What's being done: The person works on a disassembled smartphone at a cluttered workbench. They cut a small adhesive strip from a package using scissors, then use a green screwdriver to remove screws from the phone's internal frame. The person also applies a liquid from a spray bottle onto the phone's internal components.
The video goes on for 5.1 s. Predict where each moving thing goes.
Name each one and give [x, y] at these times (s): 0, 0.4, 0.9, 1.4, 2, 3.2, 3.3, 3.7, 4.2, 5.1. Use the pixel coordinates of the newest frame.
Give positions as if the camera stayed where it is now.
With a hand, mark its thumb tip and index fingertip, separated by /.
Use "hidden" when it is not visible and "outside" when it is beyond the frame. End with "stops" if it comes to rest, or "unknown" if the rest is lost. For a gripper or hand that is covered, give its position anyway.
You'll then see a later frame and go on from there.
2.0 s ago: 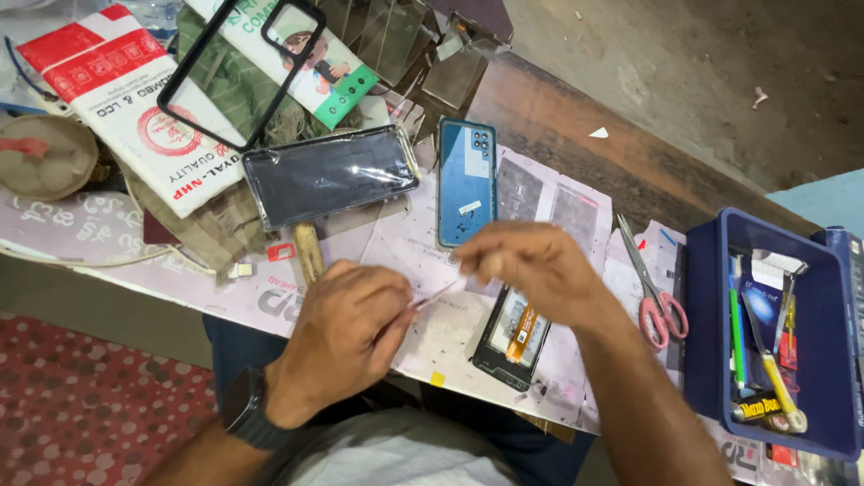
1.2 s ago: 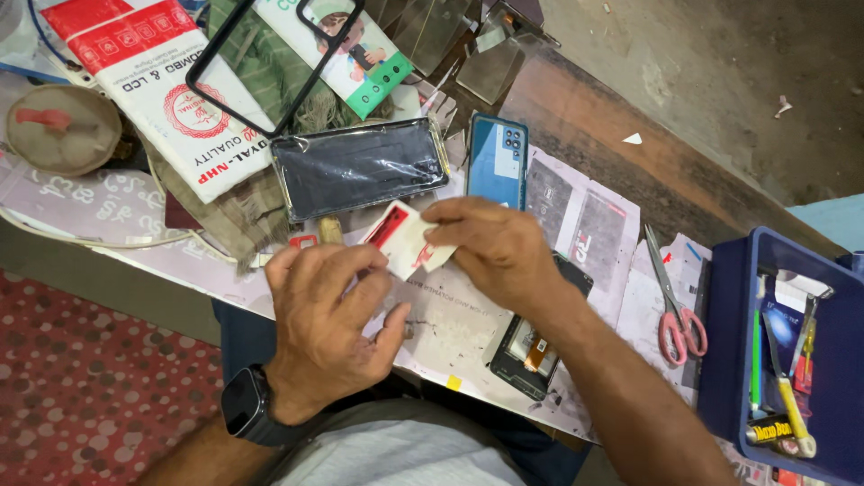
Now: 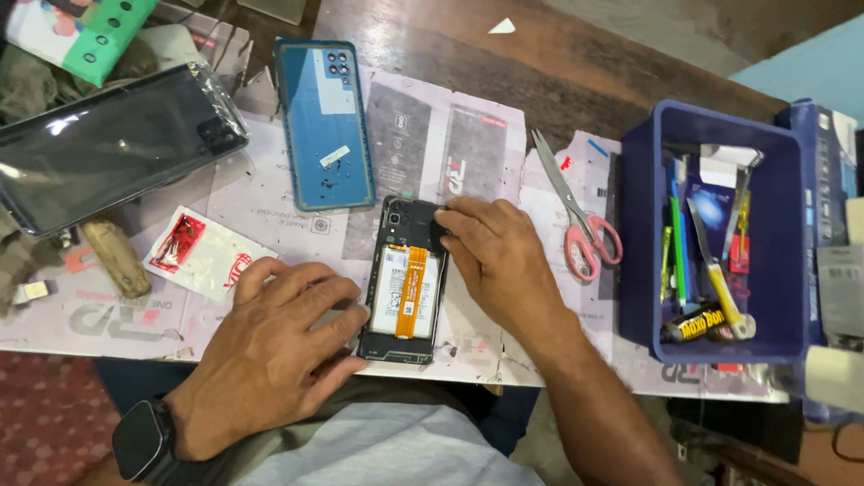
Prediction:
yellow-green precision screwdriver: [666, 265] [666, 265] [666, 265] [666, 265] [666, 265] [773, 215] [733, 220] [501, 236] [495, 236] [479, 233]
left hand: [354, 368]/[361, 317] [356, 367]/[365, 314] [356, 374]/[359, 317] [343, 327]/[310, 354] [326, 323]/[298, 342] [356, 274]/[353, 246] [378, 250]/[390, 217] [399, 238]/[404, 220] [402, 224]/[404, 220] [401, 222]/[405, 214]
right hand: [447, 242]/[443, 217] [451, 248]/[446, 231] [470, 249]/[470, 232] [459, 302]/[474, 302] [662, 255]/[674, 242] [747, 222]/[758, 220] [757, 231]/[769, 220] [504, 240]/[536, 212] [501, 242]/[536, 217] [494, 242]/[517, 221]

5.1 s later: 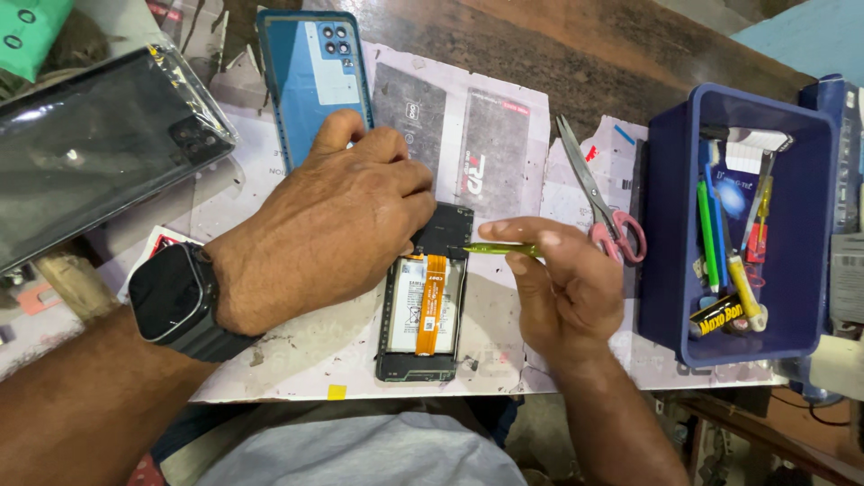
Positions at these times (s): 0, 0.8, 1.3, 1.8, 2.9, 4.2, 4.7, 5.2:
pink-handled scissors: [602, 207] [602, 207] [602, 207] [602, 228] hidden hidden hidden hidden
left hand: [406, 234]/[410, 222] [401, 245]/[416, 218] [494, 185]/[514, 174] [568, 188]/[570, 185] unknown
right hand: [516, 259]/[550, 243] [478, 281]/[482, 270] [499, 255]/[517, 234] [493, 273]/[492, 253] [492, 237]/[537, 215] [502, 243]/[528, 220] [503, 247]/[520, 222] [505, 252]/[515, 230]

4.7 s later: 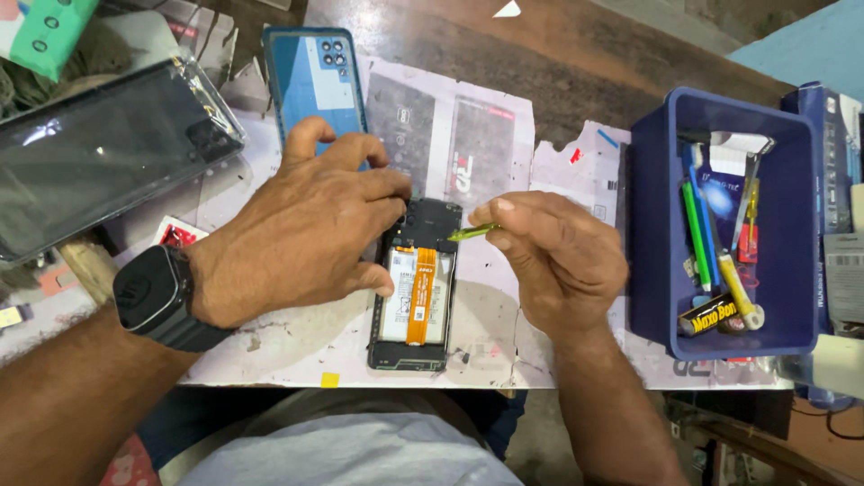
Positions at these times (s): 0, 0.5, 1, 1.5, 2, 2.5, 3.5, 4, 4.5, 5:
black smartphone with exposed battery: [414, 285] [414, 291] [413, 292] [412, 291] [413, 301] [416, 287] [423, 287] [421, 290] [421, 302] [416, 316]
yellow-green precision screwdriver: [474, 232] [471, 239] [471, 236] [468, 240] [470, 250] [477, 239] [481, 232] [515, 213] [553, 199] [563, 191]
left hand: [383, 300]/[390, 224] [381, 305]/[394, 226] [381, 303]/[396, 226] [380, 305]/[396, 225] [382, 308]/[391, 231] [368, 290]/[393, 217] [392, 298]/[399, 223] [428, 233]/[452, 204] [438, 232]/[472, 191] [455, 247]/[477, 205]
right hand: [483, 236]/[496, 210] [485, 240]/[491, 217] [478, 243]/[487, 219] [477, 247]/[491, 217] [475, 251]/[494, 232] [491, 255]/[513, 226] [499, 232]/[513, 206] [528, 219]/[562, 185] [572, 198]/[610, 169] [579, 191]/[620, 165]

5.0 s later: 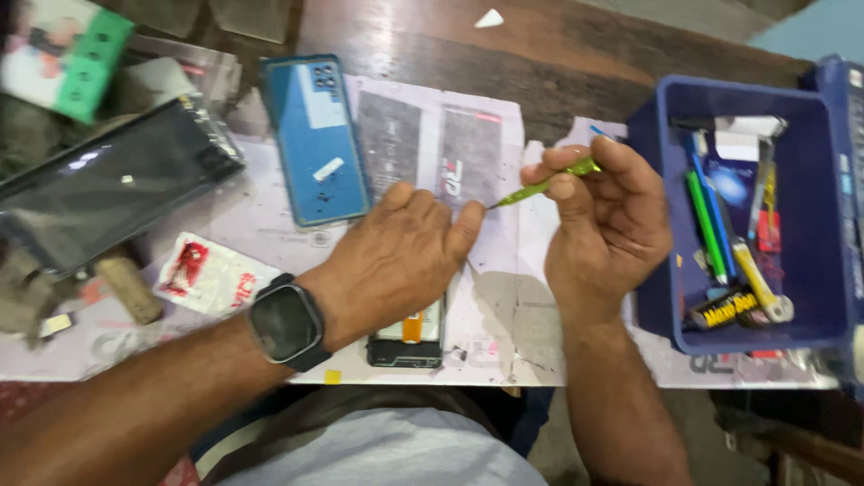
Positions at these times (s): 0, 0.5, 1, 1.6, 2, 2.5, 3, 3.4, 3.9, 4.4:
black smartphone with exposed battery: [409, 313] [411, 315] [407, 313] [413, 286] [413, 286] [413, 286] [417, 257] [420, 255] [418, 249] [420, 242]
yellow-green precision screwdriver: [543, 185] [553, 186] [555, 173] [567, 175] [571, 183] [541, 207] [509, 249] [514, 258] [466, 296] [488, 304]
left hand: [447, 247]/[466, 206] [450, 248]/[467, 206] [450, 235]/[463, 199] [324, 116]/[331, 45] [289, 87]/[303, 60] [375, 315]/[382, 246] [387, 348]/[389, 283] [374, 340]/[387, 278] [378, 334]/[388, 275] [396, 338]/[403, 283]
right hand: [559, 184]/[595, 155] [567, 179]/[603, 149] [570, 162]/[610, 130] [583, 160]/[620, 137] [583, 173]/[621, 147] [564, 194]/[593, 157] [533, 237]/[554, 201] [543, 244]/[563, 209] [495, 291]/[518, 261] [511, 296]/[533, 270]

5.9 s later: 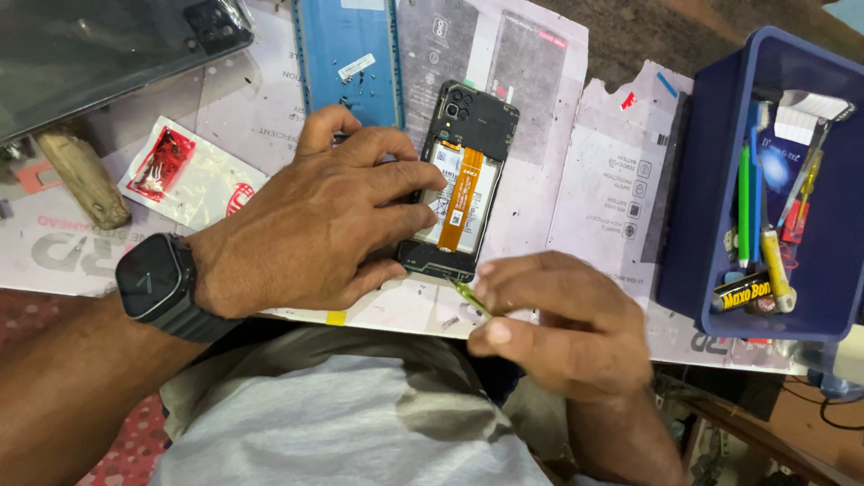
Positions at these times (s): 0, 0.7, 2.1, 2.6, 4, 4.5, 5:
black smartphone with exposed battery: [459, 182] [467, 185] [465, 199] [463, 194] [478, 221] [466, 200] [464, 202]
yellow-green precision screwdriver: [471, 297] [489, 288] hidden hidden [641, 264] stops
left hand: [396, 280]/[424, 226] [398, 279]/[429, 223] [402, 293]/[419, 224] [472, 280]/[441, 140] [400, 222]/[477, 227] [398, 194]/[459, 231] [402, 200]/[460, 223]
right hand: [479, 338]/[498, 315] [503, 291]/[536, 279] [485, 149]/[526, 123] [592, 170]/[590, 143] [451, 311]/[491, 284] [451, 280]/[474, 269] [451, 286]/[476, 268]

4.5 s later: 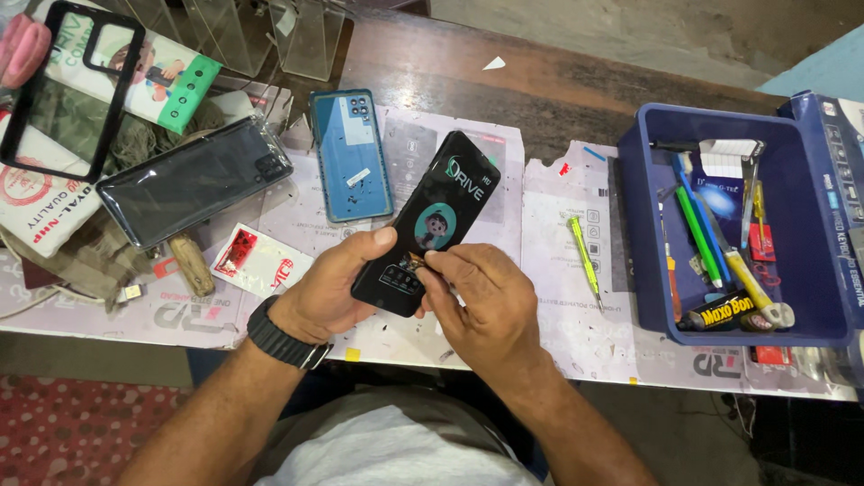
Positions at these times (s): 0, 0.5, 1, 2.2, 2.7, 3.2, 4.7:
right hand: [422, 273]/[430, 256] [423, 276]/[429, 254] [429, 277]/[419, 248] [427, 295]/[414, 270] [449, 277]/[444, 255] [430, 286]/[432, 270] [433, 282]/[420, 263]

